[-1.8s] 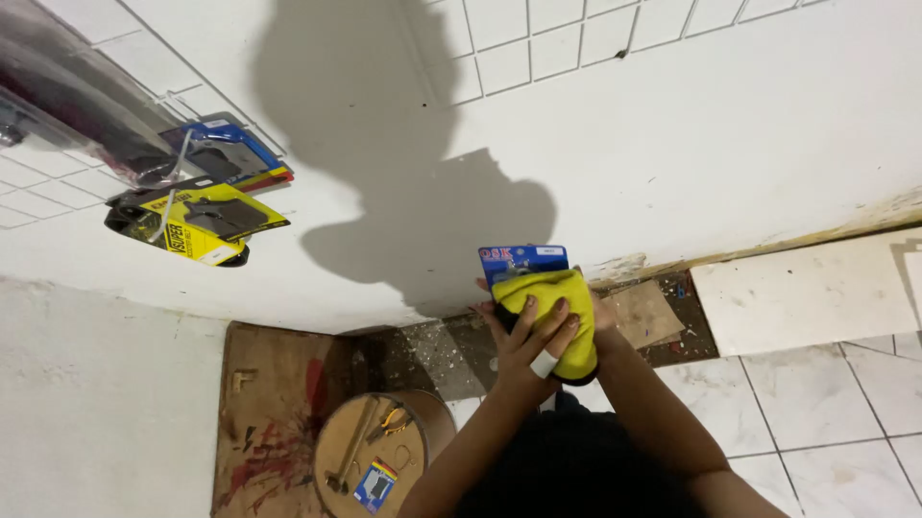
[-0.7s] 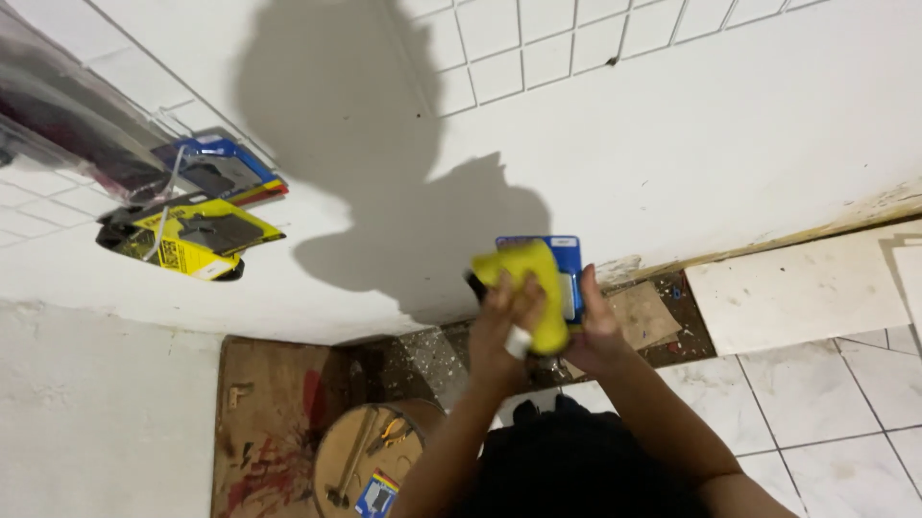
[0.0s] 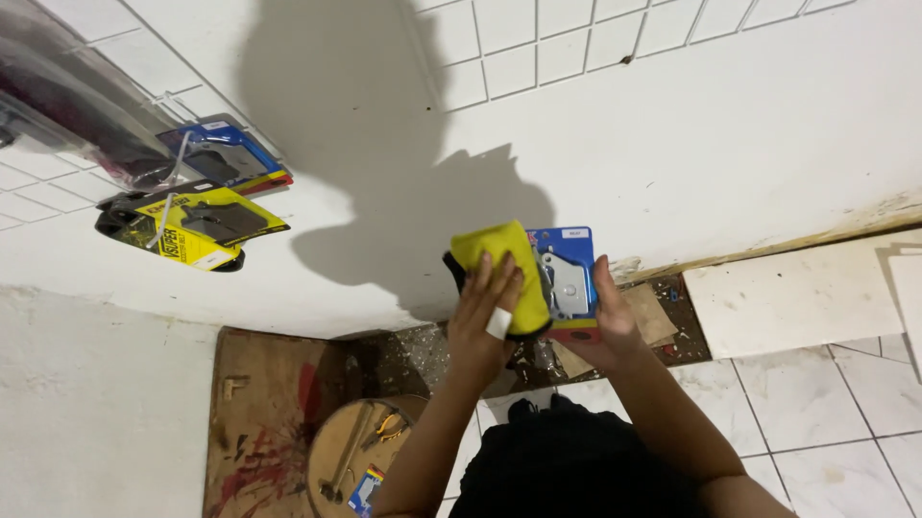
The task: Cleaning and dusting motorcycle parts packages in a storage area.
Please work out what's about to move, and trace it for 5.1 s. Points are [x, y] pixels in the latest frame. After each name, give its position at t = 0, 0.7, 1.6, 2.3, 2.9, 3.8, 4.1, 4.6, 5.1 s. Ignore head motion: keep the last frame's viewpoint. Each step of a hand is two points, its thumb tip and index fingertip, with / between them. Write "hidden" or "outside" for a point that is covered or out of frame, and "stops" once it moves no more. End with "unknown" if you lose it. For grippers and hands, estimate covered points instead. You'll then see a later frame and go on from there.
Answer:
blue OSK brake pad package: [559, 282] [557, 270] [551, 295] [523, 279] [547, 270] [562, 287] [557, 266] [543, 264] [554, 260]
yellow microfiber cloth: [500, 278] [488, 286] [510, 280] [580, 299] [569, 299] [518, 284] [582, 331] [574, 323] [527, 305]
left hand: [518, 300]/[525, 273] [504, 307]/[520, 281] [526, 305]/[524, 269] [585, 329]/[606, 310] [571, 325]/[592, 308] [526, 297]/[542, 280] [584, 358]/[606, 346] [579, 350]/[591, 332] [541, 330]/[555, 308]
right hand: [538, 333]/[599, 255] [613, 257]/[555, 250] [528, 336]/[542, 285] [576, 306]/[534, 291] [608, 256]/[551, 231] [596, 275]/[549, 277] [612, 220]/[527, 250] [587, 241]/[510, 257] [605, 241]/[551, 234]

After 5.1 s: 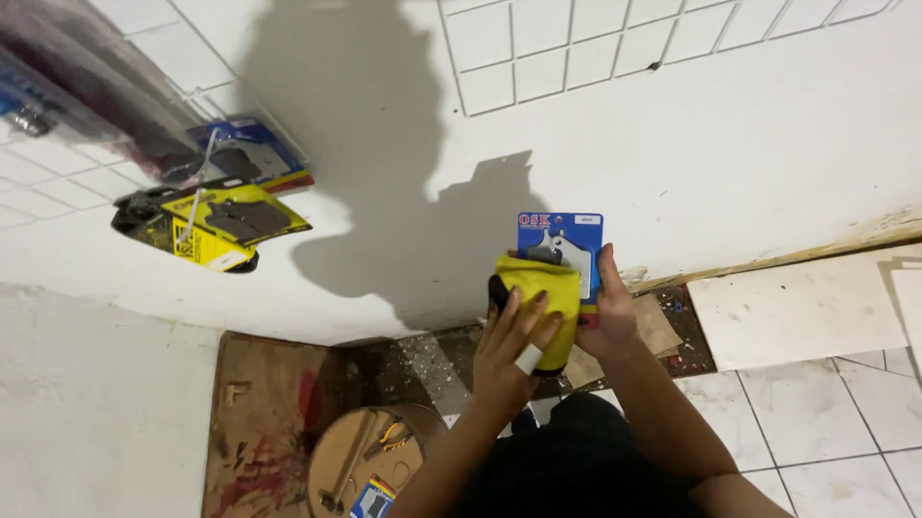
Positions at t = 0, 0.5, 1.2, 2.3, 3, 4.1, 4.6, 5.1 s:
blue OSK brake pad package: [560, 268] [545, 267] [532, 307] [522, 267] hidden [545, 286] [548, 279] [554, 287]
yellow microfiber cloth: [536, 311] [556, 326] [485, 274] [528, 321] [511, 304] [546, 339] [535, 335] [523, 336]
left hand: [549, 336]/[564, 314] [573, 354]/[580, 335] [501, 298]/[496, 269] [545, 347]/[553, 327] [525, 321]/[532, 300] [564, 372]/[566, 350] [559, 381]/[559, 344] [539, 361]/[551, 341]
right hand: [611, 250]/[558, 242] [574, 244]/[514, 260] [567, 286]/[512, 288] [555, 279]/[523, 283] [557, 278]/[514, 282] [585, 275]/[526, 247] [587, 267]/[545, 267] [588, 263]/[543, 257]

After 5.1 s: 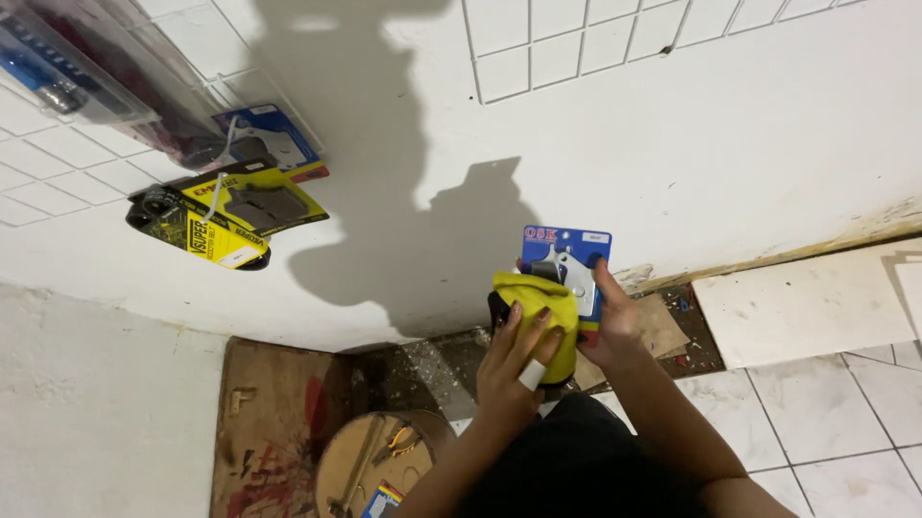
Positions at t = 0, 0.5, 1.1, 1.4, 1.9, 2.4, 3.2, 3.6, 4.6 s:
blue OSK brake pad package: [563, 279] [562, 286] [557, 292] [554, 299] [564, 296] [558, 290] [554, 315] [578, 332] [570, 278]
yellow microfiber cloth: [536, 327] [518, 306] [522, 304] [512, 302] [508, 300] [510, 304] [534, 327] [534, 307] [579, 336]
left hand: [552, 351]/[564, 330] [543, 326]/[537, 309] [547, 322]/[548, 302] [534, 320]/[535, 301] [523, 317]/[528, 294] [535, 324]/[535, 304] [548, 351]/[539, 321] [540, 346]/[562, 308] [595, 364]/[602, 348]
right hand: [597, 255]/[552, 249] [587, 281]/[547, 269] [571, 279]/[537, 307] [525, 344]/[530, 319] [613, 256]/[545, 255] [604, 263]/[541, 256] [571, 300]/[524, 271] [585, 285]/[534, 298] [606, 265]/[550, 243]

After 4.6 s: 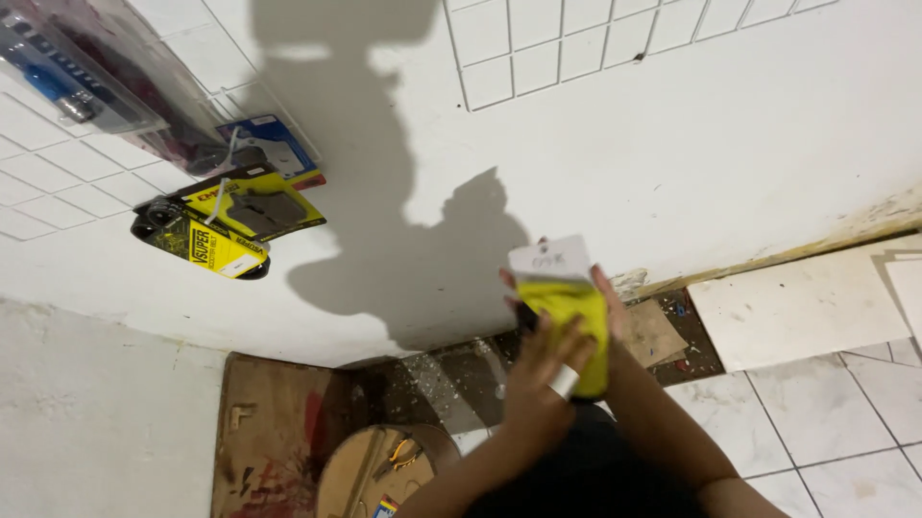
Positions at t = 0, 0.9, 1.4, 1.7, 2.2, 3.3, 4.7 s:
blue OSK brake pad package: [556, 278] [564, 280] [557, 293] [511, 284] [553, 346] [563, 269] [559, 351]
yellow microfiber cloth: [566, 332] [555, 337] [537, 315] [562, 328] [509, 289] [580, 335] [517, 300]
left hand: [583, 359]/[589, 342] [566, 358]/[586, 339] [559, 338]/[558, 316] [584, 350]/[586, 341] [529, 360]/[526, 286] [597, 369]/[603, 341] [521, 324]/[538, 296]
right hand: [590, 263]/[535, 245] [577, 345]/[538, 304] [615, 462]/[589, 399] [539, 376]/[526, 321] [526, 387]/[520, 334] [592, 342]/[520, 274] [544, 390]/[536, 310]

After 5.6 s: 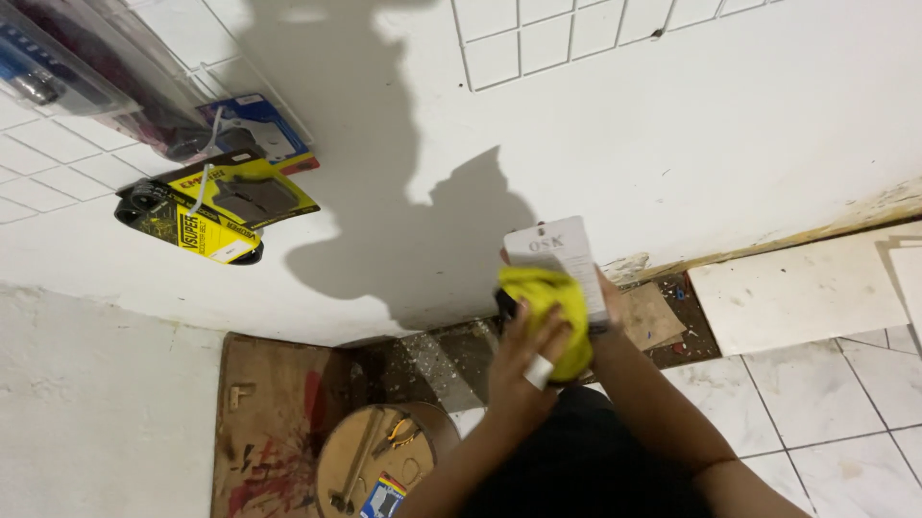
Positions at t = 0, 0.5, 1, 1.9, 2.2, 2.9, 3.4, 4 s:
blue OSK brake pad package: [559, 273] [554, 276] [578, 254] [471, 278] [485, 294] [495, 308] [481, 291] [490, 295]
yellow microfiber cloth: [547, 319] [535, 317] [522, 331] [508, 307] [566, 268] [552, 341] [499, 315] [508, 339]
left hand: [575, 354]/[570, 328] [562, 350]/[553, 324] [500, 362]/[504, 321] [491, 330]/[480, 302] [484, 314]/[463, 281] [462, 321]/[506, 312] [449, 317]/[502, 299] [441, 319]/[505, 279]
right hand: [552, 340]/[531, 273] [566, 339]/[540, 265] [619, 217]/[562, 207] [601, 280]/[520, 284] [585, 283]/[590, 248] [546, 319]/[554, 260] [480, 394]/[485, 305] [507, 370]/[501, 352]

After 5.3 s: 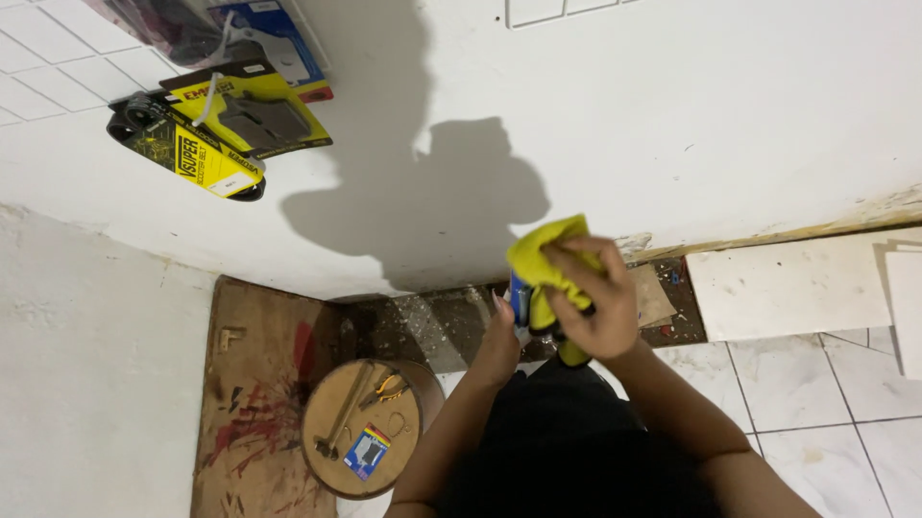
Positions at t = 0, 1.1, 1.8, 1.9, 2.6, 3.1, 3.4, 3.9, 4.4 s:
blue OSK brake pad package: [521, 296] [514, 264] [510, 257] [512, 258] [500, 257] [523, 267] [509, 255] [510, 261] [502, 251]
yellow microfiber cloth: [555, 278] [533, 315] [543, 296] [525, 314] [532, 308] [550, 284] [531, 298] [543, 272] [547, 287]
left hand: [524, 301]/[531, 280] [460, 273]/[521, 267] [466, 262]/[518, 249] [464, 264]/[533, 249] [449, 256]/[514, 245] [516, 258]/[522, 267] [463, 262]/[515, 262] [473, 254]/[512, 264] [454, 255]/[514, 249]
right hand: [549, 278]/[542, 250] [535, 323]/[525, 300] [531, 315]/[533, 288] [524, 334]/[519, 311] [523, 327]/[510, 306] [542, 288]/[534, 262] [525, 311]/[518, 286] [535, 273]/[525, 244] [533, 302]/[528, 272]

